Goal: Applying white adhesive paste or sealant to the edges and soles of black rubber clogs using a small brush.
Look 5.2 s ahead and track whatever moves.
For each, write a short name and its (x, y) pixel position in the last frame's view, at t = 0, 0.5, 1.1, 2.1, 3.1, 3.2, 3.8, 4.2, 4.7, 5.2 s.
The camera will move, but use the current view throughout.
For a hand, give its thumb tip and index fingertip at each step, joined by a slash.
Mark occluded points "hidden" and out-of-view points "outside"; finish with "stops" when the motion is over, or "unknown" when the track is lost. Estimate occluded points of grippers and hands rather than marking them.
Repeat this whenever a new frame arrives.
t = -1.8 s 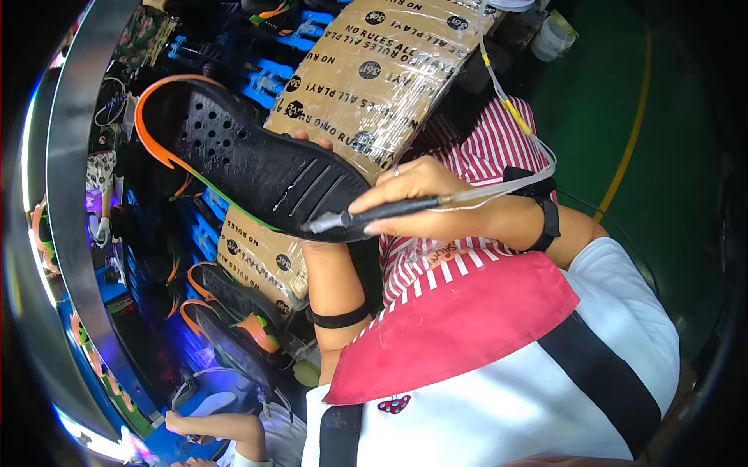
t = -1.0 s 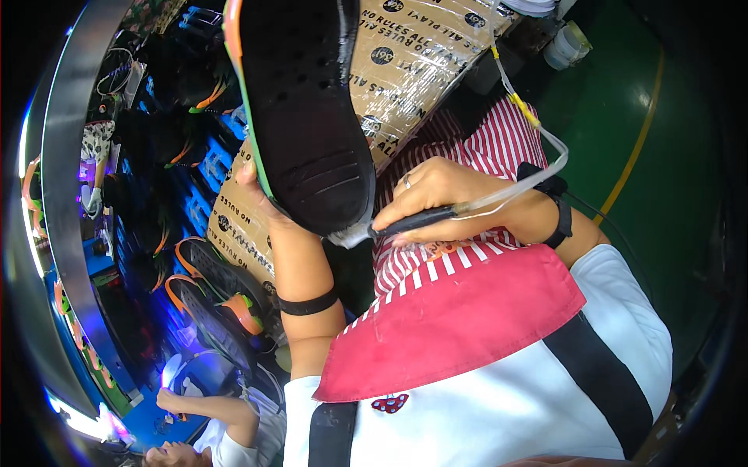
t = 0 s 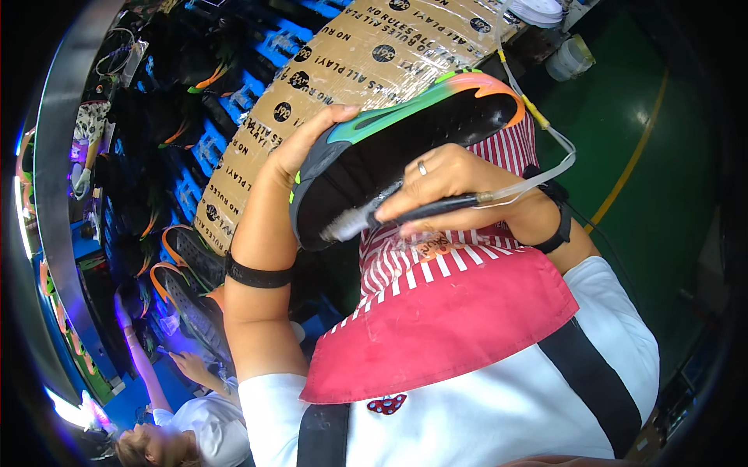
black glue brush with feed tube: (409, 215) (407, 210) (420, 216) (426, 200) (415, 137) (415, 138) (443, 86) (395, 140) (436, 109) (443, 115)
black sole with orange-green trim: (392, 152) (376, 168) (347, 176) (322, 188) (342, 163) (342, 164) (331, 164) (297, 133) (245, 100) hidden
left hand: (350, 104)/(368, 118) (344, 117)/(358, 133) (306, 130)/(339, 143) (258, 164)/(301, 162) (276, 157)/(332, 142) (276, 157)/(333, 141) (261, 164)/(313, 138) (235, 156)/(276, 125) (196, 199)/(249, 121) unknown
right hand: (414, 236)/(391, 220) (412, 226)/(391, 212) (421, 228)/(405, 217) (415, 211)/(405, 191) (400, 148)/(391, 138) (401, 146)/(392, 138) (420, 97)/(416, 82) (383, 154)/(376, 128) (431, 115)/(422, 101) (438, 121)/(430, 107)

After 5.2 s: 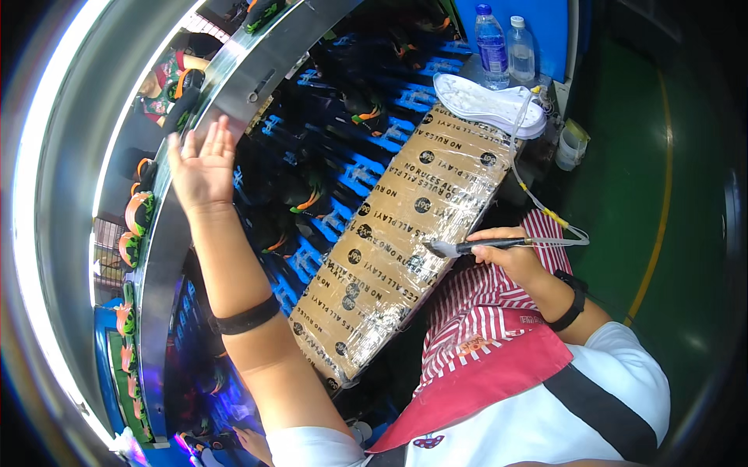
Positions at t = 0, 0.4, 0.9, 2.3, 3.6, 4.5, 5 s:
black glue brush with feed tube: (479, 245) (479, 248) (489, 250) (445, 282) (433, 273) stops
black sole with orange-green trim: (140, 212) (136, 209) (139, 285) (402, 267) (405, 267) (402, 266) (397, 262)
left hand: (170, 140)/(193, 131) (136, 194)/(118, 195) (119, 323)/(106, 313) (401, 290)/(429, 265) (405, 294)/(434, 267) (404, 297)/(432, 268) (397, 294)/(428, 268)
right hand: (476, 251)/(470, 241) (478, 252)/(472, 243) (493, 251)/(484, 238) (438, 286)/(433, 274) (429, 281)/(423, 265) (428, 288)/(422, 275) (428, 285)/(423, 271)

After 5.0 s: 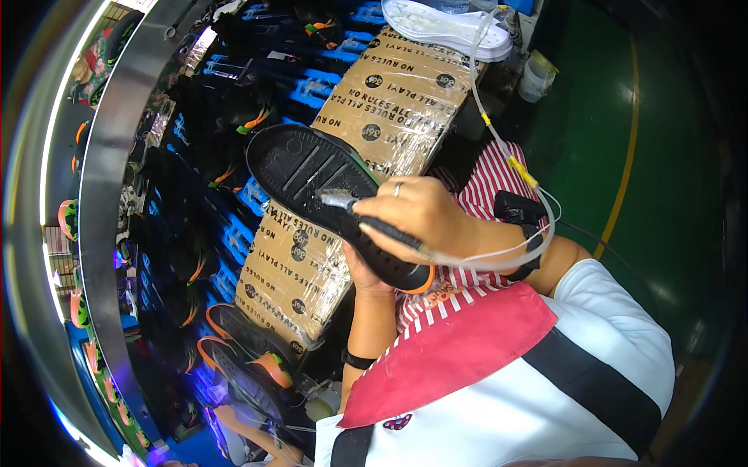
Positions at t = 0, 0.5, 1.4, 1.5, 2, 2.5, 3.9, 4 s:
black glue brush with feed tube: (376, 223) (374, 272) (391, 269) (382, 247) (397, 278) (395, 257) (407, 228) (404, 217)
black sole with orange-green trim: (333, 204) (309, 201) (273, 219) (266, 219) (254, 204) (344, 173) (317, 183) (288, 179)
left hand: (336, 243)/(370, 210) (318, 240)/(357, 200) (280, 250)/(306, 202) (274, 253)/(303, 203) (263, 256)/(306, 198) (306, 215)/(330, 197) (299, 206)/(321, 193) (286, 213)/(306, 193)
right hand: (374, 232)/(365, 215) (374, 274)/(365, 262) (388, 281)/(372, 269) (382, 261)/(369, 250) (397, 292)/(376, 282) (393, 270)/(374, 260) (410, 248)/(393, 234) (407, 233)/(391, 217)

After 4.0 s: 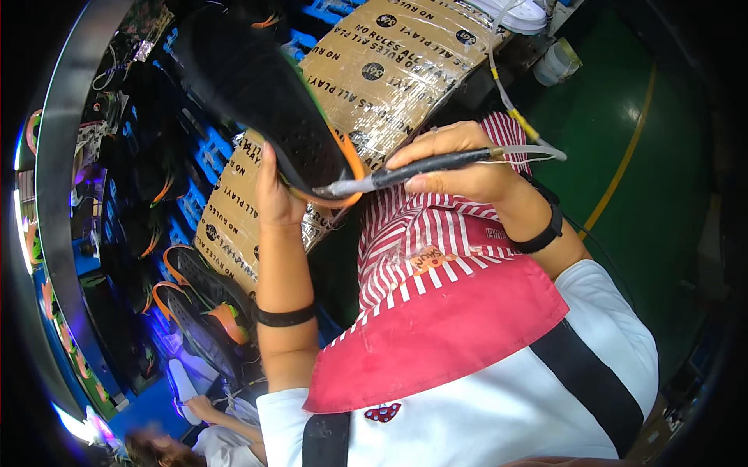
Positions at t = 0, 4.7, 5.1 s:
black glue brush with feed tube: (411, 170) (358, 215) (347, 209)
black sole with orange-green trim: (275, 105) hidden (297, 151)
right hand: (411, 190)/(395, 168) (346, 227)/(334, 205) (344, 211)/(335, 189)

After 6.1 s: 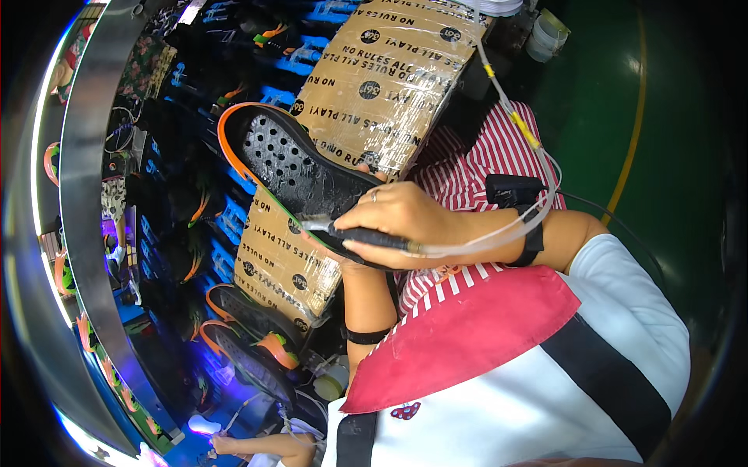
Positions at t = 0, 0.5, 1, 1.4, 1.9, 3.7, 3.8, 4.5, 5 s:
black glue brush with feed tube: (360, 235) (369, 257) (378, 259) (399, 264) (398, 251) (411, 247) (406, 244) (411, 235) (400, 205)
black sole with orange-green trim: (310, 187) (287, 196) (270, 208) (254, 205) (285, 180) (362, 202) (361, 203) (348, 216) (367, 213)
left hand: (315, 212)/(329, 173) (297, 210)/(307, 174) (265, 245)/(289, 180) (249, 260)/(279, 180) (241, 236)/(284, 174) (336, 169)/(356, 184) (333, 169)/(355, 183) (315, 186)/(339, 189) (320, 199)/(346, 197)
right hand: (357, 245)/(345, 227) (364, 268)/(349, 254) (375, 270)/(360, 257) (400, 283)/(380, 274) (405, 271)/(384, 261) (412, 260)/(396, 258) (409, 258)/(393, 255) (425, 242)/(402, 241) (396, 226)/(382, 212)

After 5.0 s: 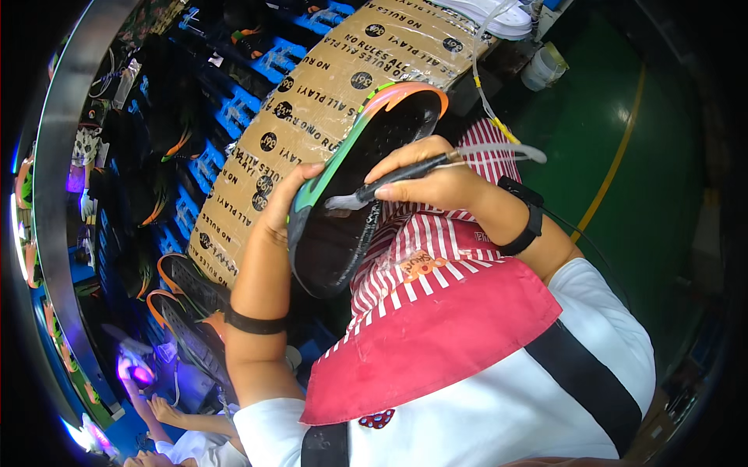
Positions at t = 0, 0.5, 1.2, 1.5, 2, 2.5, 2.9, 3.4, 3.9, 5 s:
black glue brush with feed tube: (392, 179) (427, 111) (423, 130) (431, 122) (444, 122) (446, 113) (447, 117) (451, 136) (470, 132) (382, 201)
black sole with orange-green trim: (353, 187) (344, 185) (296, 150) (215, 50) hidden hidden hidden hidden hidden hidden
black sole with orange-green trim: hidden hidden hidden hidden hidden hidden hidden (53, 100) (212, 126) (317, 146)
left hand: (311, 162)/(334, 168) (299, 175)/(332, 169) (250, 204)/(288, 162) (160, 148)/(209, 69) unknown
right hand: (384, 199)/(372, 183) (412, 118)/(409, 107) (412, 141)/(405, 121) (422, 130)/(415, 115) (438, 128)/(429, 114) (439, 122)/(430, 108) (442, 123)/(433, 109) (454, 141)/(440, 125) (466, 139)/(454, 123) (374, 201)/(366, 176)

